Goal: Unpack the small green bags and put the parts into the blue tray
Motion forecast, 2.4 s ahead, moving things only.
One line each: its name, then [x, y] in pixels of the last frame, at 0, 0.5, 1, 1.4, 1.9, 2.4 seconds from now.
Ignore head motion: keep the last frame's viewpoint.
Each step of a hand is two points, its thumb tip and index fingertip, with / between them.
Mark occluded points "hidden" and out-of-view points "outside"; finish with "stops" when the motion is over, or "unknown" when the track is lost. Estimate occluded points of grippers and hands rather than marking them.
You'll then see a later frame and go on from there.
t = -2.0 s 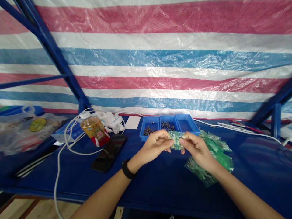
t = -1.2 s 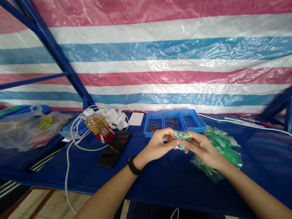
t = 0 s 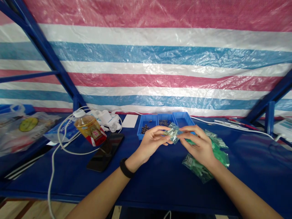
small green bag of parts: [173, 134] [183, 122] stops
small green bag of parts: hidden hidden [191, 141] [195, 135] [173, 136] [172, 133]
left hand: [174, 137]/[171, 130] [167, 131]/[168, 132] [171, 140]/[173, 141] [172, 143]/[175, 143] [171, 134]/[169, 134] [171, 133]/[168, 134]
right hand: [183, 138]/[178, 139] [193, 129]/[189, 129] [191, 144]/[186, 139] [189, 135]/[187, 135] [176, 133]/[173, 132] [176, 135]/[176, 134]

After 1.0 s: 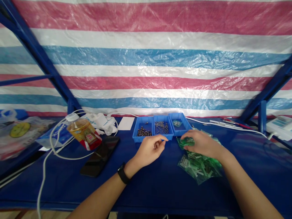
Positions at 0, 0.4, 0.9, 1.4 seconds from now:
small green bag of parts: [186, 142] [190, 135] [167, 138] [166, 135]
left hand: [166, 142]/[168, 143] [166, 145]/[170, 145] [165, 136]/[163, 136] [165, 135]/[162, 136]
right hand: [187, 145]/[181, 141] [184, 137]/[183, 137] [170, 135]/[167, 134] [170, 137]/[170, 135]

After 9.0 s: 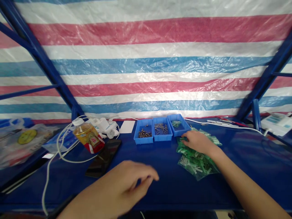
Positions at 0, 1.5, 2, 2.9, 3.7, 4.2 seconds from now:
small green bag of parts: hidden [182, 142] [178, 139] [167, 132] [174, 122] [174, 122]
small green bag of parts: hidden [177, 152] [175, 151] [175, 151] [175, 151] [173, 147]
left hand: [151, 182]/[155, 178] [175, 157]/[177, 152] [169, 146]/[172, 143] [165, 134]/[164, 138] [160, 133]/[162, 136] [162, 137]/[164, 137]
right hand: [183, 141]/[181, 139] [181, 146]/[178, 139] [182, 139]/[181, 141] [172, 131]/[175, 132] [185, 124]/[186, 126] [172, 149]/[177, 144]

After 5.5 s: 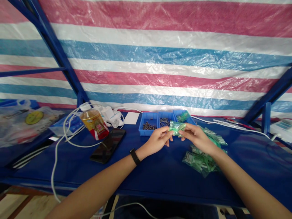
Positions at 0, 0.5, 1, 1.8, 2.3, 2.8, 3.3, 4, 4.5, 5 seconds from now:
small green bag of parts: [177, 128] [176, 130] [176, 131] [189, 111] [182, 117] stops
small green bag of parts: hidden hidden hidden hidden hidden [199, 130] [200, 129] [175, 125] [175, 128] [172, 130]
left hand: [176, 132]/[172, 139] [176, 135]/[172, 143] [176, 136]/[172, 143] [176, 139]/[172, 148] [177, 141]/[171, 150] [168, 141]/[170, 152] [169, 142]/[171, 153] [172, 128]/[171, 134] [171, 129]/[169, 132] [171, 129]/[168, 133]
right hand: [178, 132]/[179, 134] [177, 132]/[180, 136] [177, 135]/[178, 136] [191, 112]/[194, 116] [187, 114]/[187, 116] [200, 132]/[198, 125] [201, 132]/[198, 130] [176, 128]/[175, 131] [178, 128]/[183, 133] [173, 131]/[177, 136]

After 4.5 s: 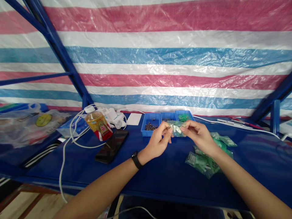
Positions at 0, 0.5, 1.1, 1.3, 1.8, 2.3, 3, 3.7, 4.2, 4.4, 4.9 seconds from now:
small green bag of parts: [177, 128] [174, 131] [184, 116] stops
small green bag of parts: hidden hidden hidden [202, 132] [202, 128] [204, 126] [176, 133] [178, 139] stops
left hand: [173, 129]/[171, 133] [173, 130]/[170, 134] [173, 135]/[176, 132] [172, 137]/[178, 135] [173, 143]/[180, 147] [173, 142]/[180, 146] [177, 130]/[171, 134] [178, 134]/[173, 137] stops
right hand: [180, 128]/[184, 134] [175, 131]/[179, 136] [184, 111]/[184, 114] [189, 107]/[188, 107] [201, 133]/[200, 130] [202, 129]/[202, 123] [187, 124]/[185, 121] [200, 126]/[201, 127] [197, 120]/[197, 117] [199, 120]/[199, 114] [200, 123]/[199, 120]

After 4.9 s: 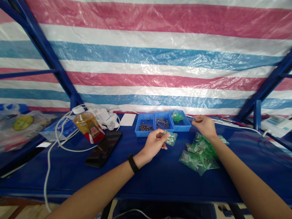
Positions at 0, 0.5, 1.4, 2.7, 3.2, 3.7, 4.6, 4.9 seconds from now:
small green bag of parts: [171, 139] [169, 135] [170, 134] [176, 114] stops
left hand: [171, 133]/[167, 136] [169, 131]/[168, 130] [171, 131]/[164, 134] [165, 131]/[167, 137] [166, 132]/[168, 138] stops
right hand: [193, 122]/[192, 119] [190, 127]/[188, 126] [170, 130]/[175, 140] [178, 109]/[179, 111] [172, 109]/[174, 110] [206, 125]/[201, 123] [203, 133]/[203, 129] [207, 133]/[204, 129]

